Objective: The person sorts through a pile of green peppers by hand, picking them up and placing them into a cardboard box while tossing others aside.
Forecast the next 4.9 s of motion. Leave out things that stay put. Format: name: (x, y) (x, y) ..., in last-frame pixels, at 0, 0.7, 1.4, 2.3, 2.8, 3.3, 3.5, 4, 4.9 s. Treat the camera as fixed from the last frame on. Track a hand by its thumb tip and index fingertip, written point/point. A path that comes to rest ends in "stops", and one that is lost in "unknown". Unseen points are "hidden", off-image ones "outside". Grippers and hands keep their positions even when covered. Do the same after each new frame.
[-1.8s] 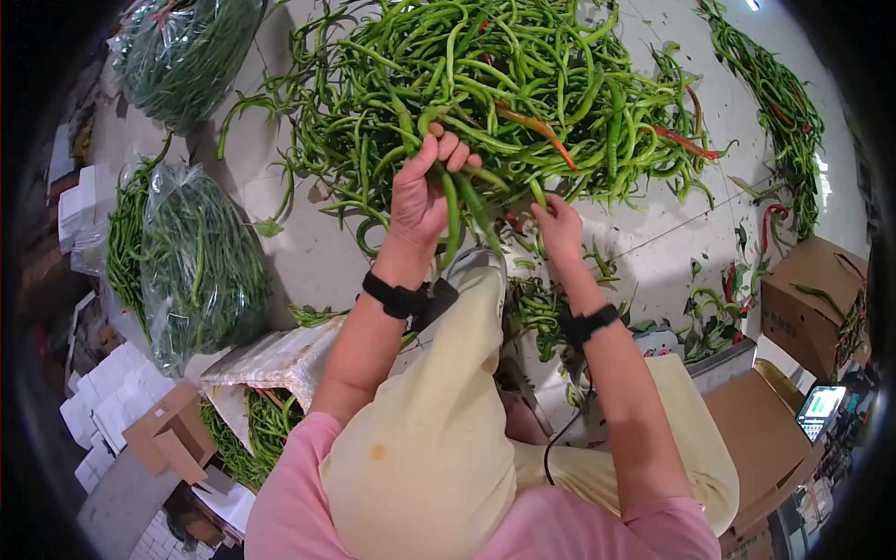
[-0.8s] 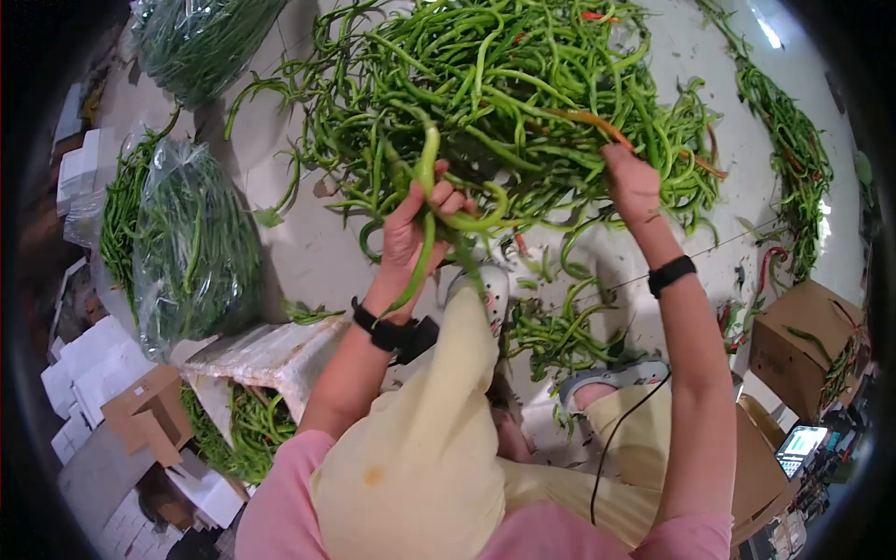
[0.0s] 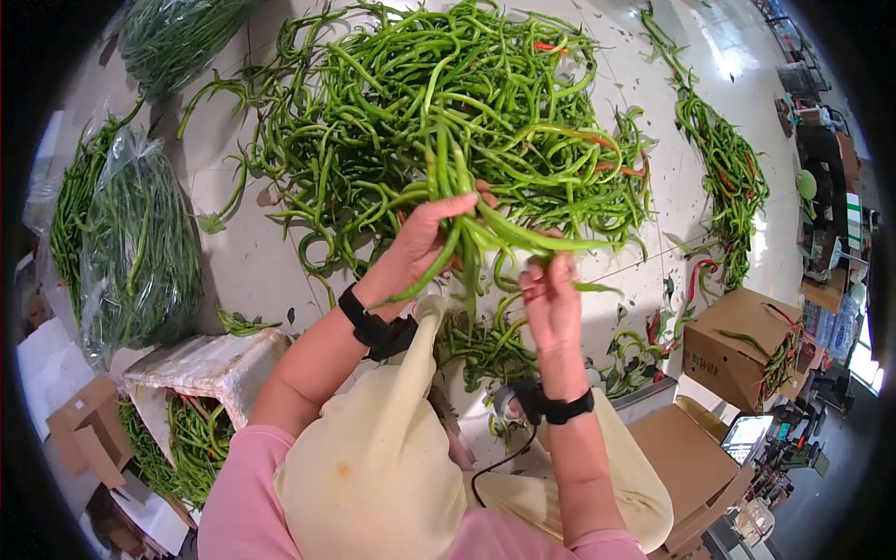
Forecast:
bunch of green peppers: (459, 213) (429, 221) (407, 226) (461, 223) (419, 224) (409, 228) (419, 229) (536, 231) outside
left hand: (470, 197)/(483, 186) (430, 188)/(445, 177) (408, 194)/(420, 179) (462, 202)/(478, 189) (419, 195)/(428, 186) (414, 205)/(420, 200) (428, 210)/(438, 204) (492, 239)/(511, 230) (430, 262)/(438, 249)
right hand: (564, 256)/(551, 234) (474, 246)/(463, 231) (547, 182)/(543, 177) (559, 228)/(544, 218) (534, 223)/(524, 221) (513, 210)/(513, 210) (529, 216)/(519, 220) (526, 248)/(532, 214) outside/(772, 540)

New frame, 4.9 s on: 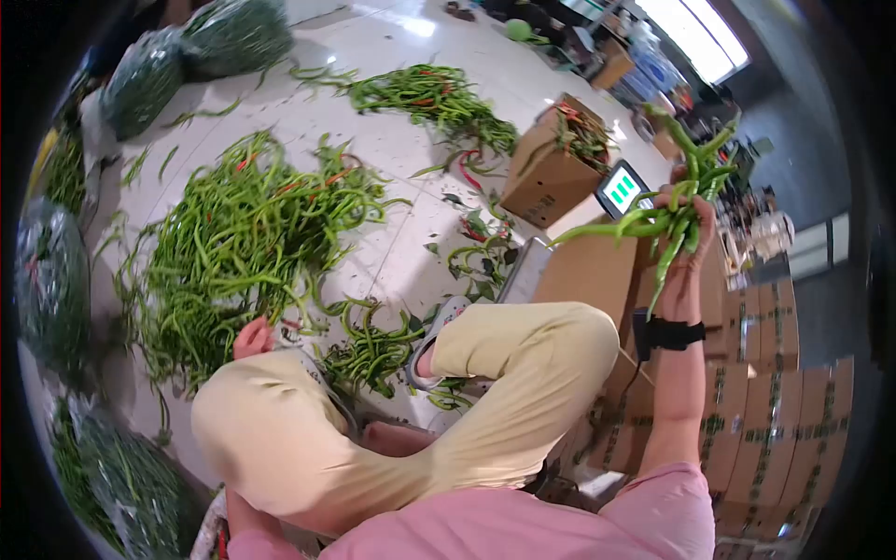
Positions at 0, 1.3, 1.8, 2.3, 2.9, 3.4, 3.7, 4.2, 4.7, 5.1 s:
bunch of green peppers: (679, 196) (643, 279) (741, 309) (626, 317) hidden hidden hidden hidden hidden hidden
long green pepper: hidden hidden (752, 286) (680, 152) (211, 442) hidden hidden hidden hidden hidden
left hand: (261, 330)/(263, 321) (635, 349)/(657, 324) (747, 285)/(743, 280) (630, 121)/(627, 129) (177, 440)/(185, 438) (304, 445)/(304, 446) (297, 445)/(292, 444) (230, 308)/(234, 302) (240, 313)/(245, 307) (215, 320)/(221, 317)
right hand: (697, 200)/(678, 168) (659, 274)/(636, 248) (758, 302)/(749, 282) (661, 291)/(668, 269) (379, 223)/(324, 135) (301, 282)/(293, 275) (272, 278)/(261, 263) (275, 318)/(273, 318) (250, 321)/(252, 312) (245, 298)/(244, 296)

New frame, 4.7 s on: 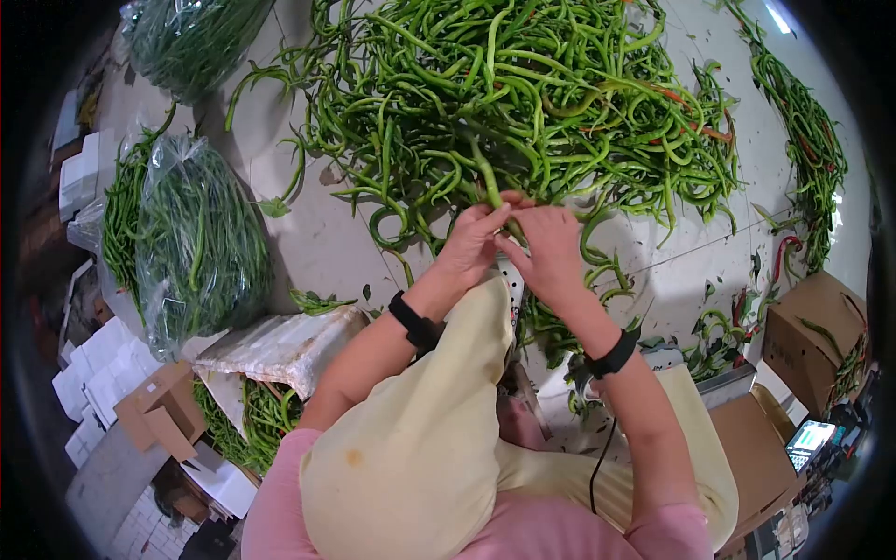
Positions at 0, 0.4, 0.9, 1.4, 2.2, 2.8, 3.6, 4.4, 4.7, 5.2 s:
bunch of green peppers: (494, 199) (457, 216) (456, 214) (486, 216) (449, 220) (491, 239) (494, 224) (460, 222) (449, 218) (509, 203)
left hand: (504, 204)/(514, 196) (455, 176)/(466, 174) (464, 200)/(471, 199) (501, 214)/(506, 212) (451, 194)/(456, 189) (500, 218)/(505, 205) (499, 205)/(507, 191) (464, 198)/(474, 185) (447, 198)/(457, 185) (512, 190)/(528, 175)
right hand: (511, 228)/(521, 216) (520, 178)/(519, 171) (548, 167)/(560, 155) (519, 249)/(523, 235) (597, 180)/(615, 161) (598, 242)/(600, 225) (586, 217)/(594, 215) (578, 176)/(575, 172) (614, 176)/(601, 166) (584, 214)/(563, 171)

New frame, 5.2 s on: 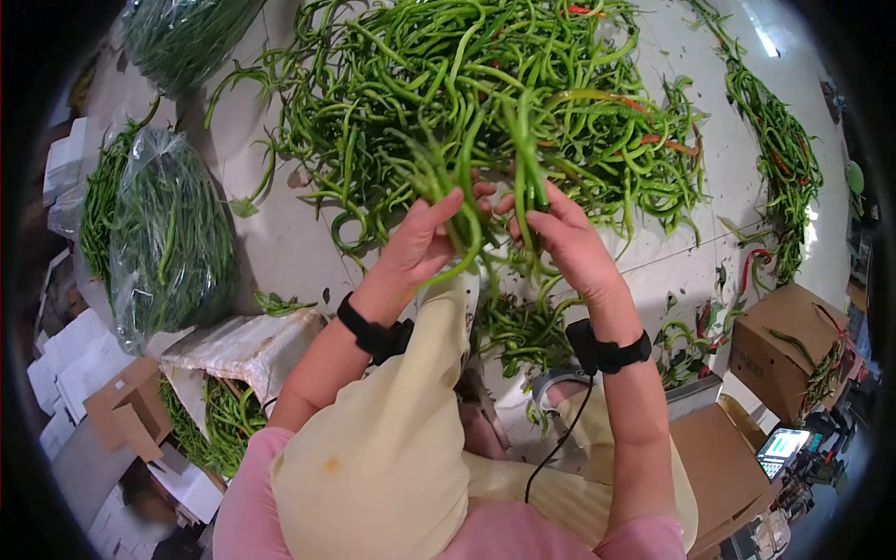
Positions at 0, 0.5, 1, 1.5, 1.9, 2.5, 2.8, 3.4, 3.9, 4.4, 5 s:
bunch of green peppers: (455, 207) (456, 223) (479, 244) (472, 235) (494, 253) (478, 247) (473, 247) (475, 245) (472, 241) (509, 234) hidden
small bunch of green peppers: hidden hidden hidden (626, 206) (638, 248) (679, 214) (635, 243) (630, 232) (643, 236) (782, 331) hidden
left hand: (457, 194)/(476, 180) (459, 197)/(472, 192) (481, 222)/(500, 221) (469, 218)/(486, 206) (497, 233)/(516, 222) (475, 220)/(490, 209) (474, 221)/(490, 209) (476, 219)/(491, 207) (470, 218)/(486, 207) (510, 205)/(537, 196) unknown
right hand: (530, 218)/(511, 177) (634, 223)/(646, 205) (570, 273)/(569, 256) (628, 222)/(637, 214) (642, 238)/(626, 223) (660, 219)/(663, 206) (628, 240)/(637, 231) (617, 220)/(625, 212) (638, 220)/(643, 211) (784, 334)/(788, 285) unknown

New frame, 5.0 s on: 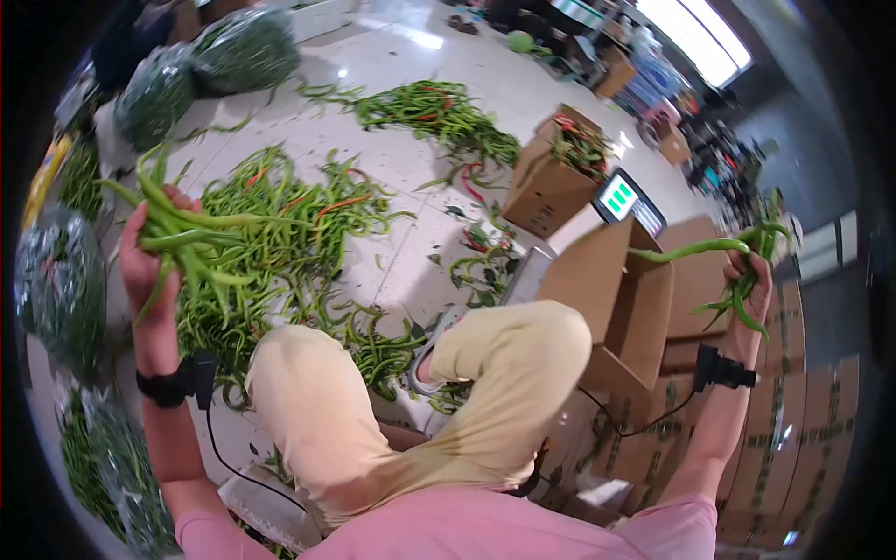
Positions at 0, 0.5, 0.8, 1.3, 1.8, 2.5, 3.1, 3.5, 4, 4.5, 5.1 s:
bunch of green peppers: (175, 231) (489, 180) (541, 213) (685, 270) hidden hidden hidden hidden hidden hidden hidden
bunch of curved green peppers: hidden hidden hidden hidden hidden hidden (278, 290) (269, 303) (272, 304) (252, 312) (276, 289)
long red pepper: (343, 204) (343, 204) (343, 204) (343, 204) (343, 204) (343, 204) (343, 204) (343, 204) (343, 204) (305, 262) (478, 129)
left hand: (144, 207)/(170, 188) (505, 117)/(511, 132) (565, 188)/(563, 192) (501, 177)/(532, 146) (231, 281)/(241, 269) (277, 292)/(284, 290) (275, 290)/(279, 288) (246, 294)/(261, 285) (270, 298)/(273, 296) (237, 304)/(246, 296) (250, 280)/(258, 268)
right hand: (755, 258)/(747, 237) (646, 254)/(638, 227) (558, 262)/(544, 189) (697, 265)/(683, 251) (526, 182)/(521, 146) (299, 237)/(309, 236) (291, 320)/(292, 304) (329, 268)/(338, 263) (295, 327)/(292, 324) (320, 244)/(312, 237) (510, 152)/(504, 151)

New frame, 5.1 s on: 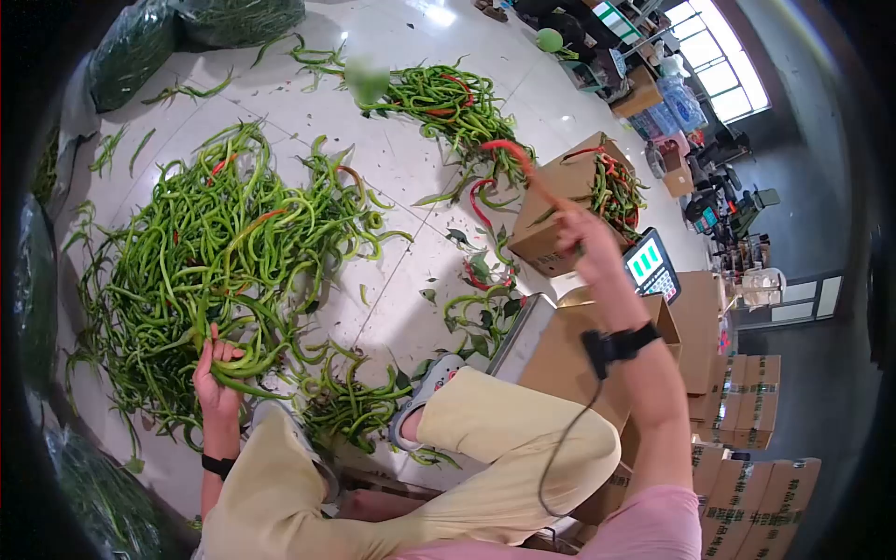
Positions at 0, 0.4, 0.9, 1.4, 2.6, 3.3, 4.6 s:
bunch of curved green peppers: (241, 353) (243, 353) (238, 359) (241, 366) (249, 369) (257, 364) (248, 361)
long red pepper: (529, 168) (593, 156) (529, 159) stops
left hand: (207, 340)/(215, 322) (214, 337)/(226, 320) (219, 349)/(228, 332) (221, 348)/(233, 336) (230, 356)/(238, 351) (251, 361)/(255, 356) (265, 378)/(251, 349)
right hand: (568, 216)/(559, 210) (611, 173)/(604, 167) (327, 234)/(326, 215) (342, 274)/(343, 279) (317, 364)/(320, 348) (279, 383)/(277, 366) (272, 371)/(257, 342)

